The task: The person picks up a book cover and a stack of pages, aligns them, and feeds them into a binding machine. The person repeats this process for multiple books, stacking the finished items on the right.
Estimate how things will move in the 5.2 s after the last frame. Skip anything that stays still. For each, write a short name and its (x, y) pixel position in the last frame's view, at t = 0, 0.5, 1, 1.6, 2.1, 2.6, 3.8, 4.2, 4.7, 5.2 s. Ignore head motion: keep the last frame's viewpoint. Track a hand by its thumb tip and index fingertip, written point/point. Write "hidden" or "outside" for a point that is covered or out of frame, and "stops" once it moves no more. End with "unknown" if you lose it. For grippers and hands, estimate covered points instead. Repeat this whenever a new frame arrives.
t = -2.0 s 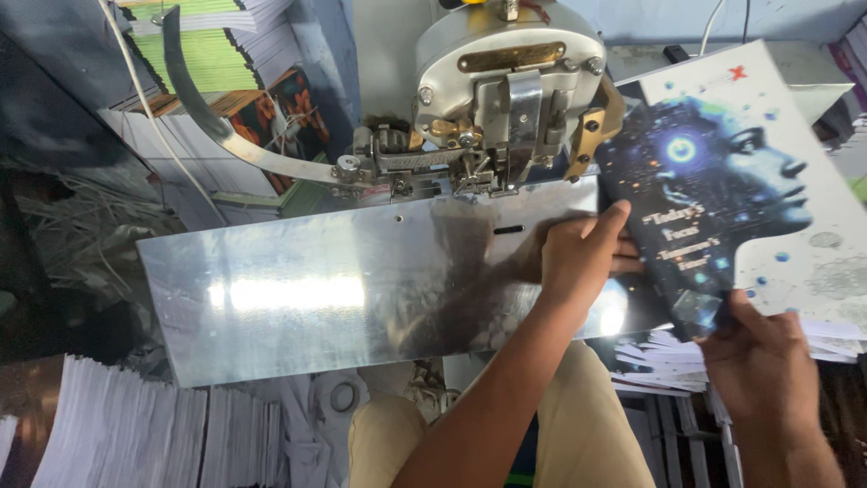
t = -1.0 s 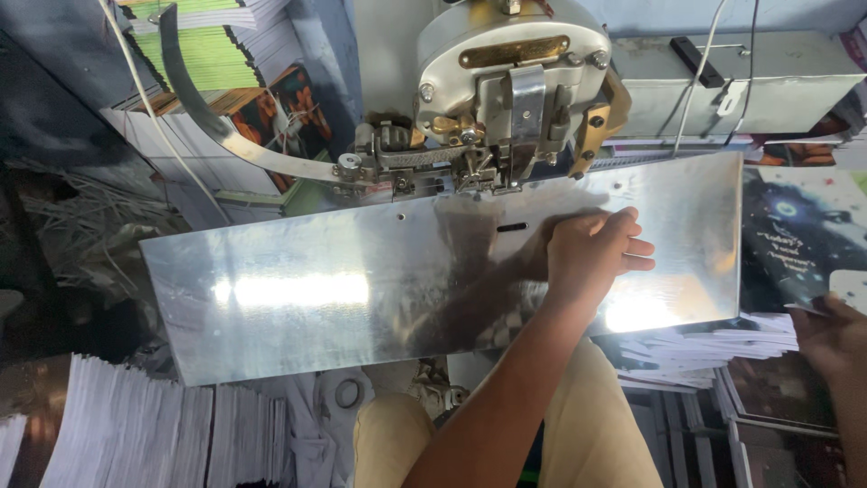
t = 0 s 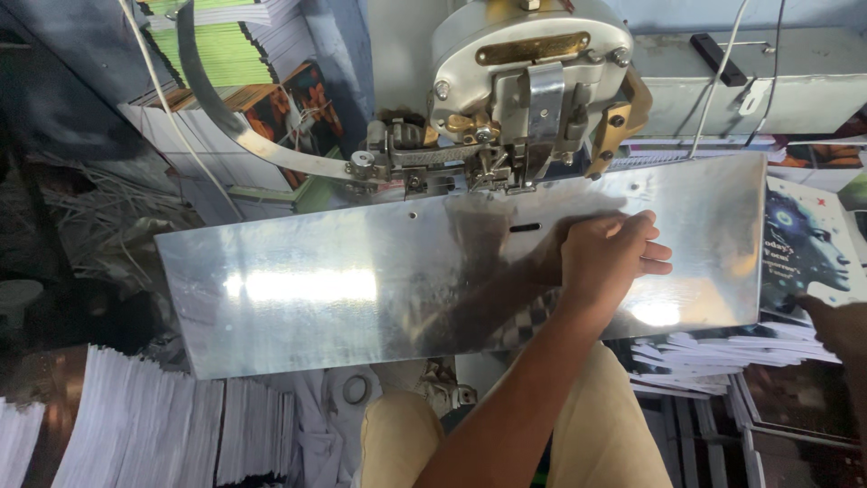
booklet with blue face cover: (809, 252) (800, 250) (782, 246) (782, 246) (782, 246) (782, 246) hidden hidden hidden hidden
left hand: (650, 214)/(657, 233) (638, 227)/(650, 237) (631, 230)/(643, 234) (567, 247)/(549, 206) (491, 251)/(475, 219) (430, 248)/(398, 216) (337, 231)/(323, 200) (340, 225)/(332, 203) (308, 249)/(293, 228) (79, 305)/(11, 278)
right hand: (795, 285)/(807, 320) (778, 178)/(778, 191) (624, 187)/(619, 164) (615, 198)/(616, 164) (545, 229)/(549, 190) (461, 255)/(441, 226) (359, 231)/(348, 183) (356, 224)/(351, 183) (342, 222)/(364, 184) (345, 223)/(368, 186)

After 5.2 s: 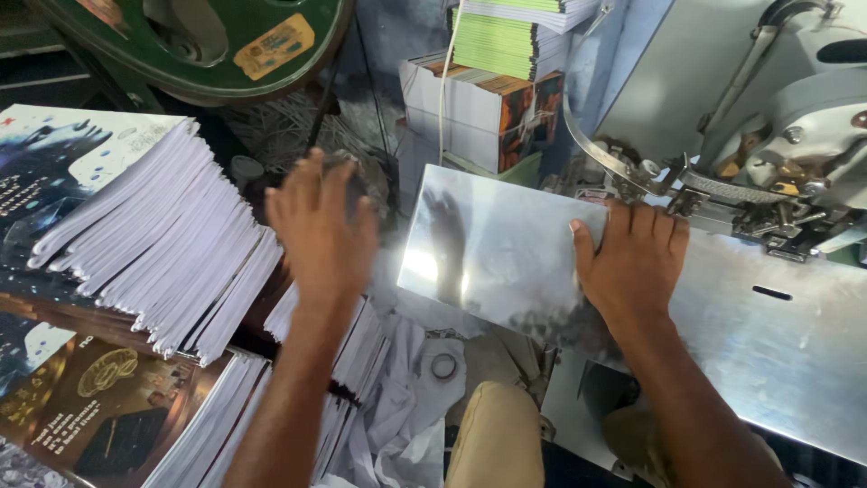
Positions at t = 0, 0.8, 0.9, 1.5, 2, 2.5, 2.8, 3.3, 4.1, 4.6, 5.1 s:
booklet with blue face cover: (65, 176) (22, 190) (24, 187) (54, 190) (106, 192) (127, 205) (160, 218) (259, 208) (458, 238) (498, 244) (524, 244)
left hand: (367, 199)/(346, 160) (104, 241)/(49, 200) (121, 236)/(59, 207) (114, 247)/(133, 213) (239, 238)/(239, 215) (272, 271)/(285, 235) (297, 300)/(315, 261) (392, 339)/(362, 279) (437, 219)/(440, 202) (466, 202)/(496, 160) (498, 205)/(515, 165)
right hand: (577, 224)/(614, 200) (579, 227)/(618, 205) (578, 226)/(617, 207) (578, 229)/(616, 202) (505, 262)/(533, 220) (375, 221)/(330, 237) (336, 230)/(318, 224) (401, 242)/(390, 221) (535, 270)/(527, 246) (566, 277)/(556, 256) (590, 282)/(582, 262)

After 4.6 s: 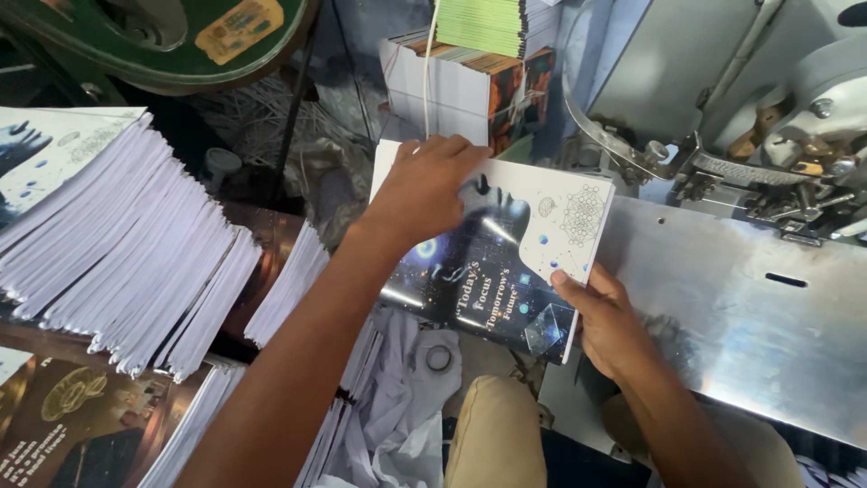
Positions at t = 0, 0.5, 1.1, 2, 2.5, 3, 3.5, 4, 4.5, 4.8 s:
booklet with blue face cover: (485, 248) (510, 249) (517, 249) (504, 256) (499, 249) (467, 253) (413, 217) (387, 189) (374, 174) (394, 214)
left hand: (453, 199)/(484, 154) (486, 202)/(503, 159) (493, 197)/(519, 158) (419, 186)/(410, 157) (393, 245)/(401, 219) (375, 267)/(378, 239) (329, 256)/(327, 224) (209, 206)/(283, 189) (222, 179)/(231, 164) (275, 160)/(272, 144)
right hand: (560, 277)/(550, 253) (585, 281)/(576, 259) (588, 285)/(581, 260) (585, 284)/(576, 259) (586, 279)/(574, 260) (565, 271)/(555, 246) (517, 332)/(511, 265) (492, 282)/(480, 256) (471, 244)/(459, 221) (498, 229)/(485, 214)

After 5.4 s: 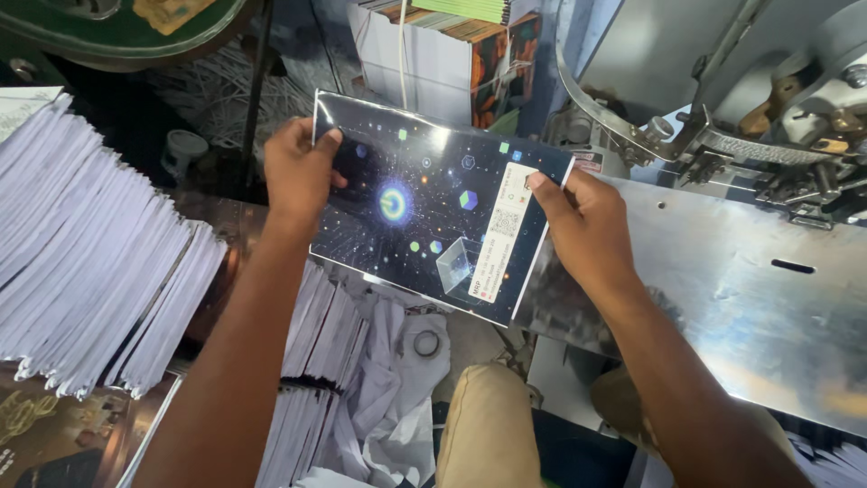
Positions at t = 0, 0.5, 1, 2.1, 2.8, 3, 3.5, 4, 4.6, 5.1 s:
booklet with blue face cover: (433, 207) (455, 226) (471, 244) (564, 268) (618, 285) (630, 288) (647, 289) (671, 295) (685, 300) (687, 295)
left hand: (337, 130)/(337, 129) (365, 151)/(339, 130) (387, 165)/(376, 131) (471, 182)/(460, 148) (518, 194)/(506, 160) (528, 195)/(516, 162) (546, 203)/(535, 170) (573, 210)/(562, 173) (583, 215)/(572, 177) (586, 213)/(572, 174)
right hand: (534, 181)/(528, 184) (561, 188)/(569, 235) (587, 198)/(598, 237) (700, 221)/(710, 241) (763, 231)/(768, 257) (776, 231)/(781, 258) (800, 248)/(844, 271) (833, 273)/(854, 247) (849, 263)/outside (850, 263)/outside

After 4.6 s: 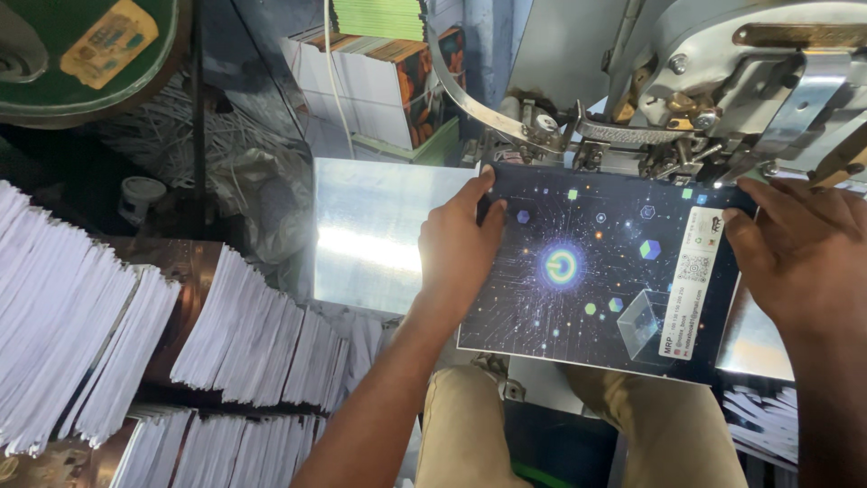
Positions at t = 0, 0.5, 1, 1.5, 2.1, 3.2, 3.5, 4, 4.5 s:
booklet with blue face cover: (601, 272) (604, 268) (619, 272) (646, 276) (679, 281) (700, 290) (701, 290) (713, 291) (743, 295)
left hand: (501, 205)/(488, 171) (502, 203)/(487, 168) (514, 217)/(502, 172) (544, 219)/(533, 173) (568, 224)/(560, 179) (588, 232)/(580, 185) (590, 231)/(582, 183) (598, 234)/(590, 197) (627, 238)/(618, 200)
right hand: (737, 221)/(754, 196) (740, 221)/(759, 197) (754, 224)/(770, 201) (722, 223)/(743, 191) (699, 227)/(740, 185) (715, 234)/(761, 197) (715, 232)/(762, 194) (724, 232)/(775, 196) (711, 241)/(730, 195)

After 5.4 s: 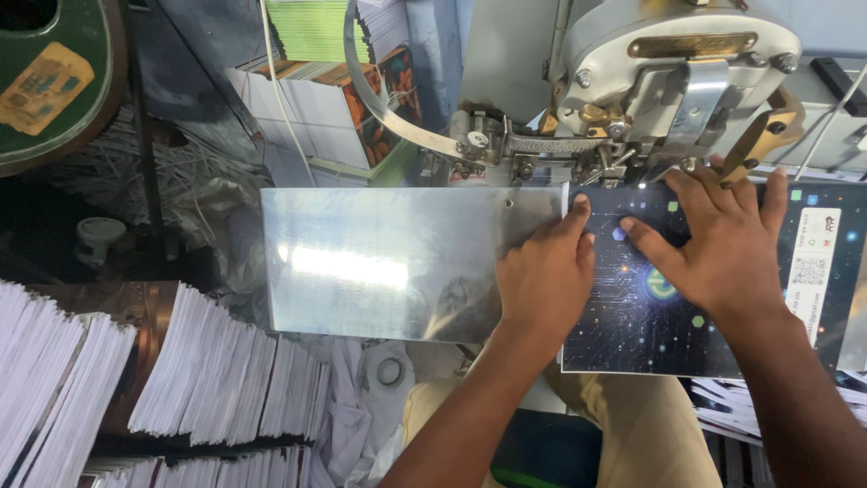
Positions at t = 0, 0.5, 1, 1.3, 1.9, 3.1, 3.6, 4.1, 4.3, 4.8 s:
booklet with blue face cover: (709, 279) (717, 280) (723, 281) (726, 282) (731, 283) (743, 286) (743, 286) (763, 288) (789, 285) (841, 277)
left hand: (590, 238)/(585, 201) (598, 242)/(593, 204) (604, 244)/(597, 204) (607, 245)/(598, 205) (607, 247)/(600, 205) (616, 253)/(610, 206) (622, 269)/(612, 205) (638, 293)/(624, 211) (666, 295)/(646, 210) (703, 311)/(668, 224)
right hand: (628, 233)/(678, 184) (638, 235)/(685, 181) (643, 236)/(688, 182) (643, 235)/(692, 181) (647, 239)/(692, 185) (701, 244)/(725, 187) (734, 247)/(742, 179) (760, 244)/(767, 182) (780, 242)/(795, 185) (848, 226)/outside

